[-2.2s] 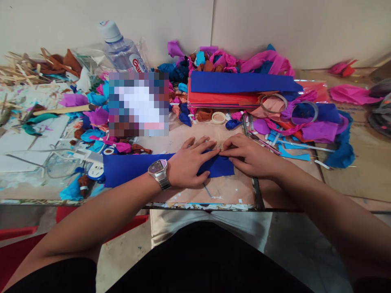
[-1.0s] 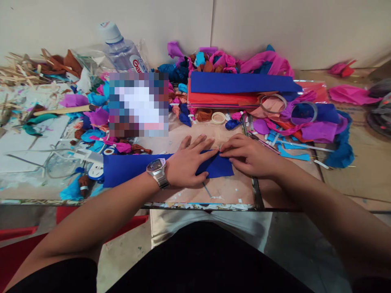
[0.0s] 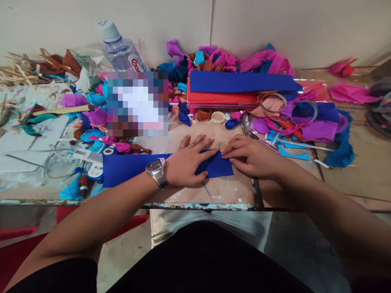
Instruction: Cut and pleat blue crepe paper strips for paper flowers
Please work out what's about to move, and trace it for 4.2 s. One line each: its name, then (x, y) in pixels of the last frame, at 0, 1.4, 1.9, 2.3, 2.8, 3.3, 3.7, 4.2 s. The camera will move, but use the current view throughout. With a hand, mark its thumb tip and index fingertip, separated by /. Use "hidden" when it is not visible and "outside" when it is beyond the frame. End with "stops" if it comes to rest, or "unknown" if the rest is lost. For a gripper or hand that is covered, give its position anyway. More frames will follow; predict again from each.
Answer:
right hand: (232, 160)/(221, 162) (232, 160)/(220, 161) (231, 160)/(221, 161) (230, 160)/(221, 161) (232, 158)/(219, 160) (233, 158)/(218, 158) (233, 154)/(220, 155) (231, 154)/(220, 154)

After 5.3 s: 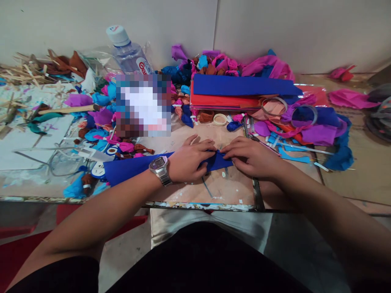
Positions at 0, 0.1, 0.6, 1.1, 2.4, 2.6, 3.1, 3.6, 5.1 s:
left hand: (205, 164)/(218, 158) (205, 164)/(217, 158) (206, 164)/(217, 158) (206, 164)/(217, 158) (203, 158)/(218, 152) (204, 158)/(217, 151) (210, 162)/(214, 146) (209, 162)/(214, 146) (211, 164)/(217, 149)
right hand: (235, 159)/(222, 161) (235, 160)/(221, 161) (235, 160)/(221, 161) (234, 160)/(220, 161) (234, 161)/(220, 161) (233, 161)/(220, 161) (232, 162)/(218, 160) (229, 166)/(216, 158) (232, 162)/(222, 161)

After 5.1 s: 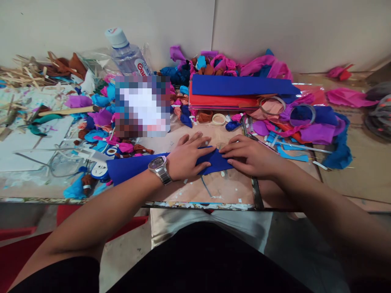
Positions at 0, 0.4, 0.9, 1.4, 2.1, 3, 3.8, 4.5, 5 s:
right hand: (230, 162)/(221, 161) (234, 163)/(227, 165) (235, 163)/(234, 166) (232, 165)/(221, 161) (233, 164)/(221, 161) (236, 165)/(226, 165) (229, 164)/(220, 158) (232, 163)/(227, 165) (231, 163)/(228, 164)

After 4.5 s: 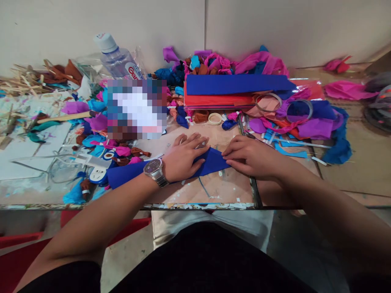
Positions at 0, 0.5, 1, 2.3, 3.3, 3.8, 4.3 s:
left hand: (202, 159)/(211, 148) (209, 166)/(214, 151) (207, 166)/(214, 150) (205, 162)/(211, 150) (203, 155)/(207, 150) (203, 153)/(206, 149) (206, 149)/(205, 150)
right hand: (228, 163)/(224, 164) (228, 162)/(225, 163) (224, 164)/(215, 157) (226, 164)/(217, 160) (226, 158)/(229, 161) (225, 157)/(223, 156) (219, 155)/(214, 149)

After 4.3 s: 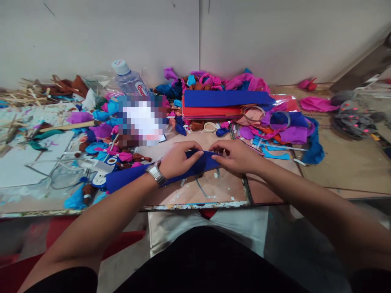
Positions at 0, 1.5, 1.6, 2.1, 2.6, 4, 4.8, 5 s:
blue crepe paper strip: (165, 171) (159, 166) (159, 166) (160, 167) (158, 170) stops
left hand: (203, 152)/(202, 154) (195, 142)/(194, 144) (195, 142)/(194, 145) (197, 144)/(196, 147) (200, 147)/(199, 148) stops

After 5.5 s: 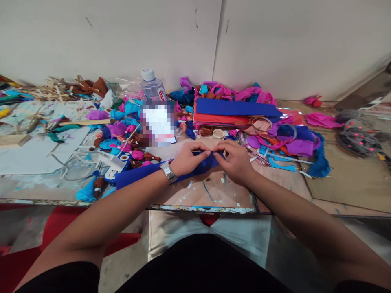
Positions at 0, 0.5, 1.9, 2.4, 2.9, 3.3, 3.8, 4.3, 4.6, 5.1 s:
left hand: (212, 152)/(210, 155) (212, 151)/(210, 154) (212, 152)/(210, 154) (210, 151)/(209, 153) (211, 152)/(210, 153) (212, 152)/(211, 153) (211, 152)/(210, 153) (208, 147)/(206, 149) (206, 146)/(205, 149) (208, 149)/(208, 150)

